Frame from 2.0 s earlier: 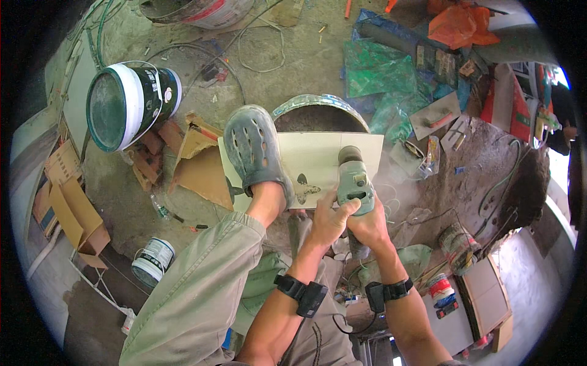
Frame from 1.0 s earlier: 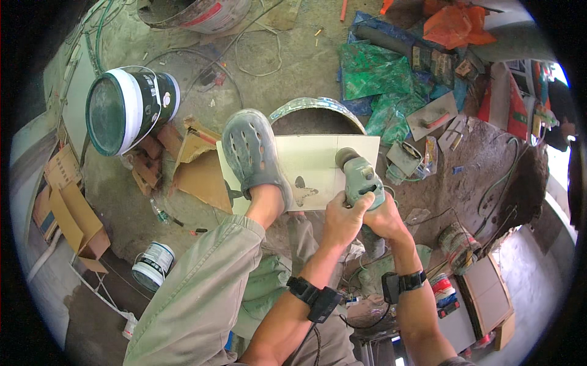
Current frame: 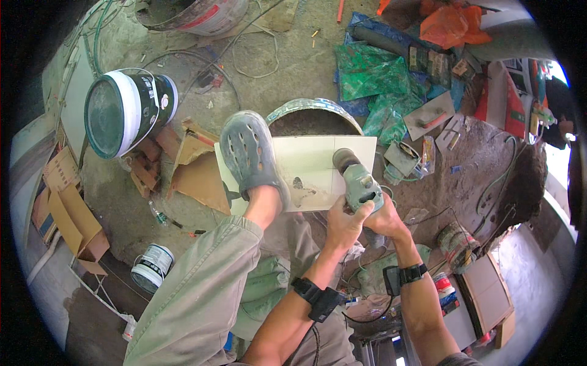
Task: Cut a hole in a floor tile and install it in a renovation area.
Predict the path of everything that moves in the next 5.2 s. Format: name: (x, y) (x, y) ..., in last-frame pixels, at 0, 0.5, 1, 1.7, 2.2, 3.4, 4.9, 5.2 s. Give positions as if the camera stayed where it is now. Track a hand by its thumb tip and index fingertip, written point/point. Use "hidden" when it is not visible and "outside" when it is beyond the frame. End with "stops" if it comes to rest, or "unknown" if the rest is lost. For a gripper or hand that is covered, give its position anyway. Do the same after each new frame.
green angle grinder with hole saw bit: (360, 185) (356, 188) (347, 189) (348, 185) (352, 181) (364, 182) (346, 185) (348, 181)
left hand: (371, 202)/(361, 197) (364, 208)/(357, 197) (353, 210)/(349, 196) (366, 204)/(357, 187) (370, 193)/(365, 185) (389, 195)/(363, 188) (362, 204)/(358, 190) (366, 197)/(359, 186)
right hand: (355, 215)/(356, 188) (347, 218)/(353, 189) (338, 218)/(349, 191) (344, 210)/(354, 191) (346, 207)/(358, 189) (362, 211)/(361, 189) (343, 211)/(354, 192) (346, 208)/(357, 188)

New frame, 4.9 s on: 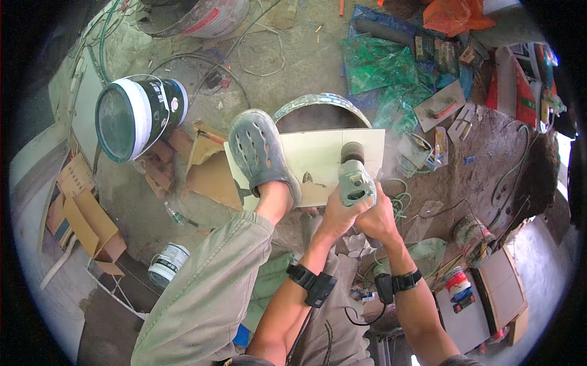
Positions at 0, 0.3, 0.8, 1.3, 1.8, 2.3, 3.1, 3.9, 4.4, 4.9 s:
green angle grinder with hole saw bit: (355, 179) (356, 175) (367, 169) (374, 173) (373, 179) (362, 184) (365, 174) (369, 171) (371, 175) (373, 177)
left hand: (370, 198)/(366, 184) (373, 191)/(368, 179) (390, 177)/(382, 177) (393, 182)/(381, 180) (395, 191)/(374, 180) (383, 202)/(368, 184) (389, 187)/(379, 182) (395, 181)/(380, 179) (394, 184)/(375, 180) (395, 188)/(378, 177)
right hand: (352, 206)/(364, 186) (355, 202)/(366, 182) (365, 198)/(367, 176) (374, 202)/(373, 180) (370, 207)/(371, 178) (358, 208)/(365, 184) (362, 203)/(364, 177) (369, 201)/(369, 179) stops

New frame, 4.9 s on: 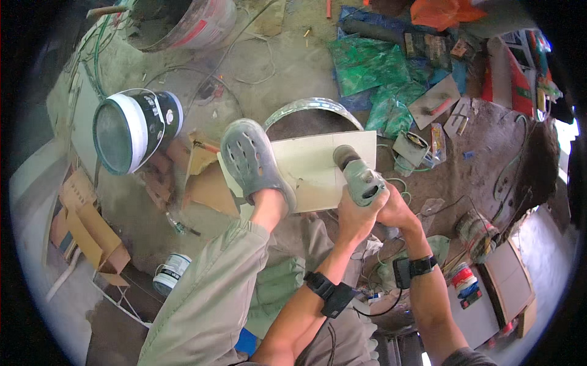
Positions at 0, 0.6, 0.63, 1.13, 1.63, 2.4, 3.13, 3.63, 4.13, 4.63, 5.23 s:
green angle grinder with hole saw bit: (362, 180) (358, 182) (358, 182) (352, 181) (352, 178) (360, 179) (420, 237) (422, 257) (434, 282) (416, 261) (406, 225)
left hand: (385, 191)/(368, 180) (378, 195)/(366, 180) (378, 195)/(365, 180) (372, 197)/(361, 182) (371, 193)/(363, 181) (383, 194)/(372, 184) (413, 288)/(404, 266) (401, 296)/(395, 277) (402, 313)/(398, 305) (388, 300)/(376, 298) (311, 299)/(304, 299)
right hand: (360, 209)/(360, 179) (356, 206)/(359, 181) (356, 205)/(359, 181) (350, 207)/(358, 184) (350, 205)/(359, 184) (356, 211)/(361, 187) (401, 243)/(408, 227) (401, 265)/(410, 245) (424, 286)/(399, 271) (405, 266)/(396, 257) (386, 235)/(399, 230)

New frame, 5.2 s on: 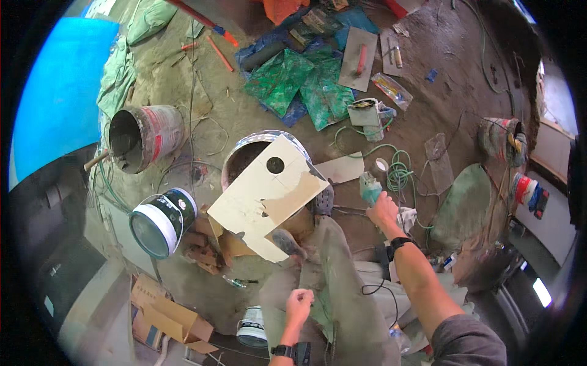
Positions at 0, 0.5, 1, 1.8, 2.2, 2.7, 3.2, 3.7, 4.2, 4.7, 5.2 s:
green angle grinder with hole saw bit: (371, 192) (323, 153) hidden hidden hidden hidden hidden (202, 325) (202, 325) hidden hidden
white L-shaped tile with star pattern: (266, 194) (266, 194) (266, 194) (260, 200) (197, 276) (164, 333) (187, 313) (198, 296) (107, 343) (33, 260) hidden
left hand: (311, 291)/(309, 292) (278, 293)/(267, 291) (264, 286)/(254, 283) (241, 233)/(240, 225) (199, 310)/(200, 304) (172, 342)/(176, 343) (193, 341)/(197, 343) (204, 323)/(205, 325) (116, 361)/(115, 353) unknown
right hand: (370, 210)/(383, 199) (327, 167)/(337, 156) (320, 152)/(324, 149) (353, 198)/(358, 193) (383, 307)/(391, 301) (368, 338)/(372, 334) (382, 350)/(385, 345) (398, 340)/(401, 336) outside (82, 206)/(91, 191) unknown

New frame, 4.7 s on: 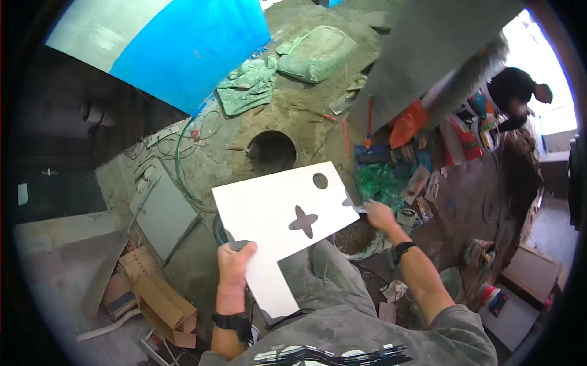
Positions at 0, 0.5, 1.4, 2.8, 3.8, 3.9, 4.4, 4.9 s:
white L-shaped tile with star pattern: (283, 215) (257, 154) (291, 31) outside outside outside outside outside
left hand: (254, 244)/(255, 242) (201, 148)/(204, 146) outside outside outside outside outside outside
right hand: (364, 212)/(366, 208) (345, 94)/(347, 101) outside outside outside outside outside outside

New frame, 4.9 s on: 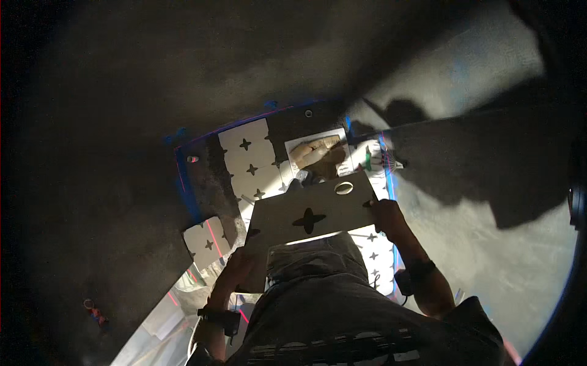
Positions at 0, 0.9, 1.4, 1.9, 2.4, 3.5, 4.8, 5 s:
white L-shaped tile with star pattern: (305, 218) (303, 131) (299, 125) (299, 124) (299, 124) (301, 127) stops
left hand: (255, 257)/(255, 252) (291, 159)/(278, 152) (289, 147)/(277, 143) (290, 145)/(278, 142) (290, 145)/(278, 142) (293, 147)/(280, 144) (298, 159)/(296, 159) (299, 158)/(297, 157)
right hand: (367, 212)/(371, 216) (333, 129)/(335, 127) (324, 122)/(324, 121) (324, 121)/(325, 121) (324, 121)/(325, 121) (330, 122)/(332, 124) stops

